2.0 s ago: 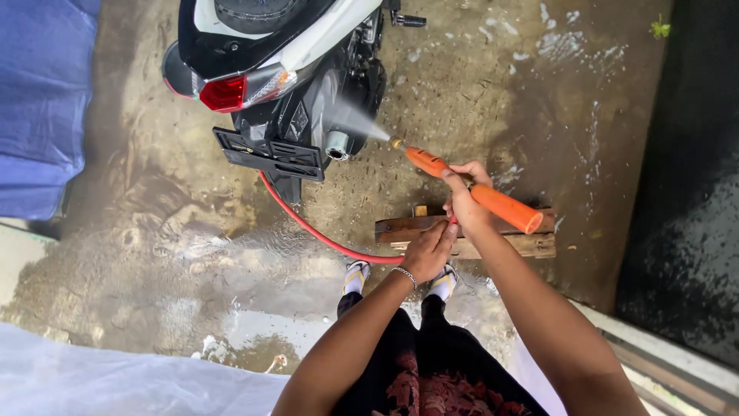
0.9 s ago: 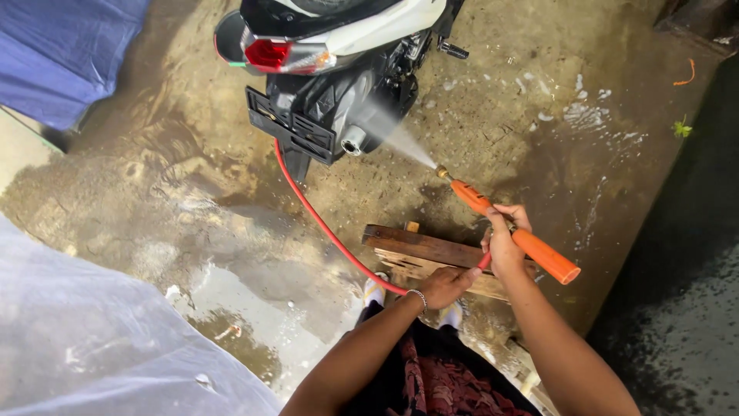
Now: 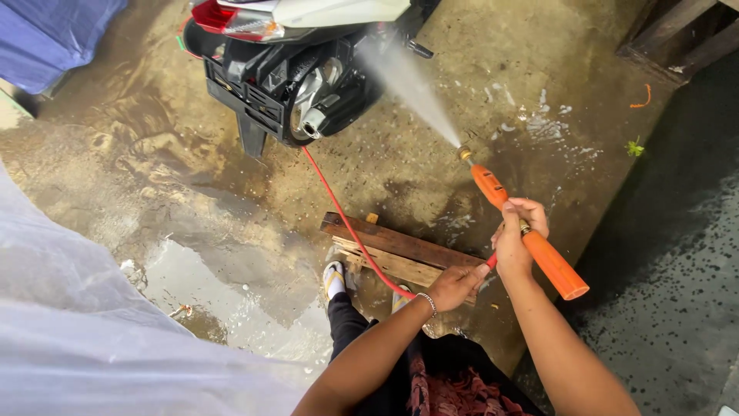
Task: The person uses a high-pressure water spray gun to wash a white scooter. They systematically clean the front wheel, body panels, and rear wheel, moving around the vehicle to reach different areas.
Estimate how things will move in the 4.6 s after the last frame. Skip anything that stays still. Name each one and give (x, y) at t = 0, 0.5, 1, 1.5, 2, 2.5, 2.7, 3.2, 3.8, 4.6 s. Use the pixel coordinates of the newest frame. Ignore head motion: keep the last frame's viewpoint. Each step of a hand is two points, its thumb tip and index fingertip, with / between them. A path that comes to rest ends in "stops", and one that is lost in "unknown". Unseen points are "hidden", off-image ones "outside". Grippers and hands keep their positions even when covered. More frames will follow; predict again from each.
orange spray gun: (522, 224) (463, 218) (407, 219) (379, 213) (377, 220) (375, 219) (375, 218) (377, 218) (389, 219) (391, 228)
red hose: (363, 247) (325, 250) (310, 237) (261, 247) (258, 252) (244, 249) (251, 252) (262, 256) stops
left hand: (484, 268)/(473, 293) (432, 257)/(428, 280) (390, 252)/(391, 268) (353, 245)/(350, 259) (343, 247)/(341, 254) (346, 242)/(343, 243) (345, 242)/(343, 246) (355, 247)/(354, 248) (358, 251)/(353, 257) (360, 254)/(358, 255)
right hand: (511, 207)/(513, 206) (454, 201)/(455, 199) (397, 202)/(403, 200) (364, 236)/(377, 186) (367, 233)/(389, 196) (364, 230)/(382, 205) (363, 226)/(383, 203) (375, 225)/(381, 202) (381, 239)/(394, 207) (382, 241)/(398, 215)

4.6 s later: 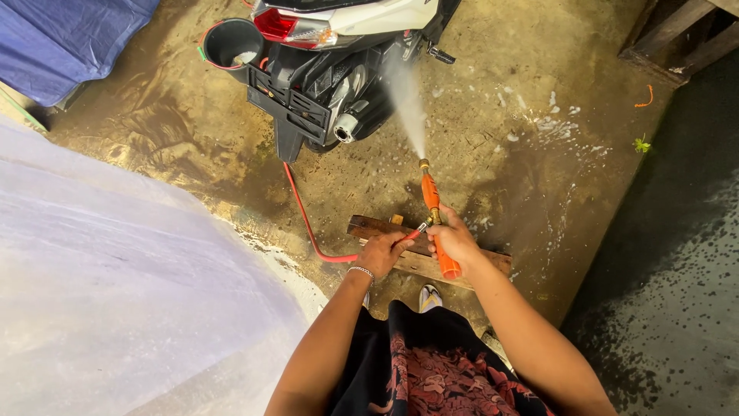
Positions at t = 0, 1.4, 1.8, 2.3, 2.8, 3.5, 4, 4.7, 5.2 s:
orange spray gun: (436, 217) (436, 216) (436, 213) (435, 210) (454, 200) (467, 201) (465, 203) (456, 202) (440, 200)
red hose: (319, 254) (330, 255) (326, 253) (334, 252) (347, 243) (356, 243) (358, 243) (353, 245) (347, 245)
left hand: (412, 244)/(406, 246) (416, 245)/(412, 249) (414, 242)/(409, 247) (413, 240)/(410, 237) (431, 235)/(429, 237) (428, 252)/(417, 268) (429, 256)/(421, 273) (416, 252)/(407, 271) (407, 251)/(400, 270)
right hand: (431, 229)/(440, 205) (429, 237)/(439, 202) (432, 225)/(439, 200) (419, 230)/(433, 192) (452, 188)/(462, 176) (469, 186)/(460, 174) (469, 187)/(453, 176) (443, 193)/(452, 178) (424, 195)/(431, 175)

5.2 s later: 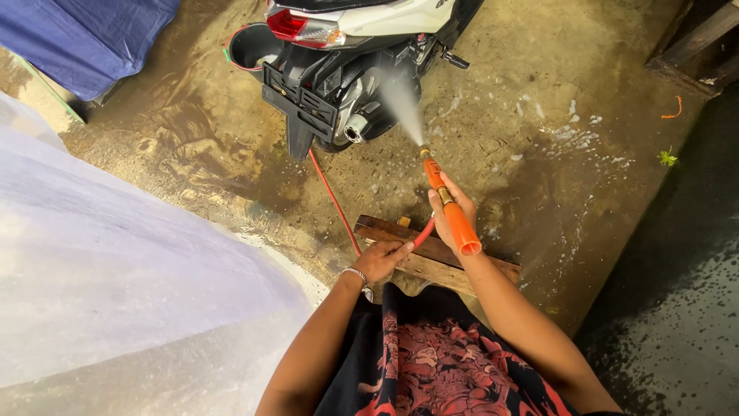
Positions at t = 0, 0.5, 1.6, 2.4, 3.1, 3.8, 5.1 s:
orange spray gun: (446, 198) (446, 195) (451, 167) (428, 142) (422, 121) (419, 114) (409, 141)
red hose: (352, 238) (350, 237) (344, 218) (316, 183) (309, 173) (321, 189) (324, 188)
left hand: (410, 247)/(403, 266) (410, 241)/(399, 264) (408, 212)/(397, 231) (386, 179)/(372, 199) (380, 160)/(367, 178) (398, 141)/(400, 156) (392, 159)/(391, 168)
right hand: (430, 192)/(439, 172) (431, 192)/(439, 171) (436, 166)/(446, 146) (419, 138)/(427, 121) (412, 117)/(419, 109) (408, 111)/(411, 106) (397, 148)/(404, 130)

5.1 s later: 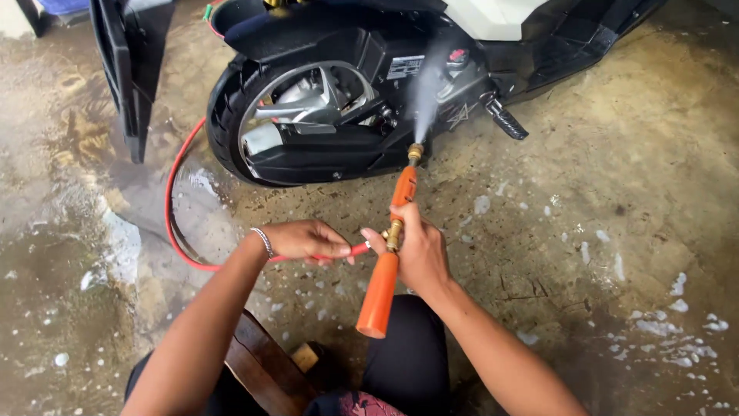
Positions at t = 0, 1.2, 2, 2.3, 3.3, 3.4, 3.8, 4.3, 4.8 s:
orange spray gun: (395, 235) (404, 229) (409, 229) (405, 232) (409, 220) (409, 221) (406, 218) (400, 220) (394, 222)
red hose: (179, 250) (194, 285) (198, 291) (201, 280) (203, 227) (205, 225) (197, 221) (167, 224) (142, 232)
left hand: (350, 253)/(342, 267) (356, 252)/(361, 260) (363, 253)/(361, 263) (360, 260)/(352, 275) (365, 246)/(364, 260) (365, 246)/(364, 259) (360, 245)/(361, 258) (352, 238)/(354, 250) (349, 229)/(348, 242)
right hand: (367, 236)/(394, 210) (376, 229)/(398, 204) (383, 227)/(402, 204) (378, 236)/(397, 207) (386, 216)/(395, 194) (386, 215)/(396, 193) (385, 211)/(398, 189) (381, 210)/(386, 189) (369, 220)/(386, 192)

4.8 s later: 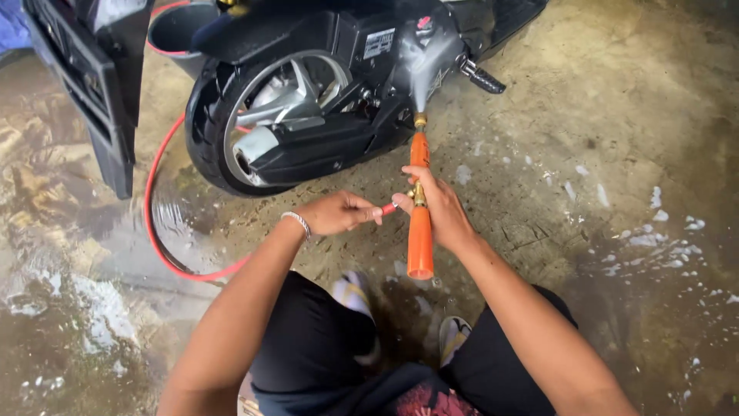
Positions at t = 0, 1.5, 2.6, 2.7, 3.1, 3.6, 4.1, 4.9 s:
orange spray gun: (419, 195) (429, 213) (437, 241) (438, 240) (436, 230) (437, 223) (435, 225) (430, 199)
red hose: (176, 268) (178, 252) (174, 257) (178, 260) (185, 261) (191, 256) (169, 230) (184, 226)
left hand: (377, 214)/(377, 227) (394, 227)/(388, 246) (399, 232)/(398, 252) (397, 231)/(397, 250) (391, 219)/(389, 237) (395, 209)/(391, 228) (402, 211)/(395, 230) (408, 201)/(404, 218)
right hand: (396, 199)/(405, 169) (419, 188)/(437, 160) (429, 210)/(443, 189) (431, 209)/(446, 189) (435, 200)/(451, 183) (438, 192)/(456, 177) (434, 196)/(449, 182) (409, 236)/(438, 165)

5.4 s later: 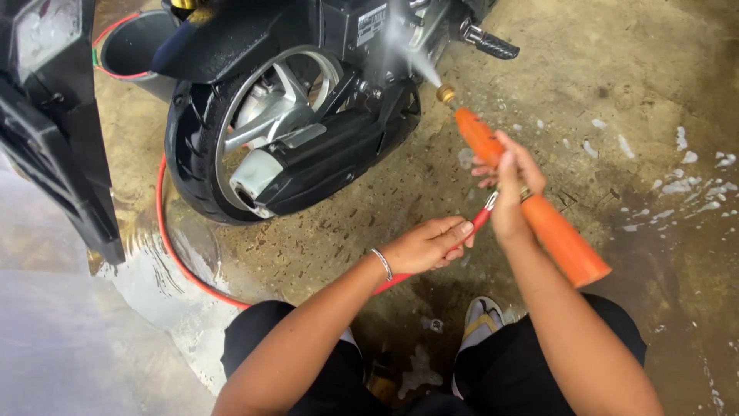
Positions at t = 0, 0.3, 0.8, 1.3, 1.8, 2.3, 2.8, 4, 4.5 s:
orange spray gun: (517, 185) (546, 163) (527, 170) (507, 180) (462, 208) (457, 209) (455, 221) stops
red hose: (208, 288) (233, 304) (234, 299) (215, 290) (199, 302) (191, 300) (169, 303) (166, 302) (159, 316)
left hand: (465, 223)/(464, 245) (442, 238)/(436, 260) (436, 243)/(414, 276) (436, 235)/(419, 269) (435, 225)/(431, 259) (437, 213)/(435, 245) (433, 225)/(424, 256) (432, 229)/(417, 266) (429, 230)/(415, 266)
right hand: (513, 147)/(503, 125) (529, 136)/(529, 114) (500, 149)/(501, 126) (491, 157)/(490, 129) (448, 184)/(435, 170) (438, 190)/(433, 182) (430, 212)/(437, 203) stops

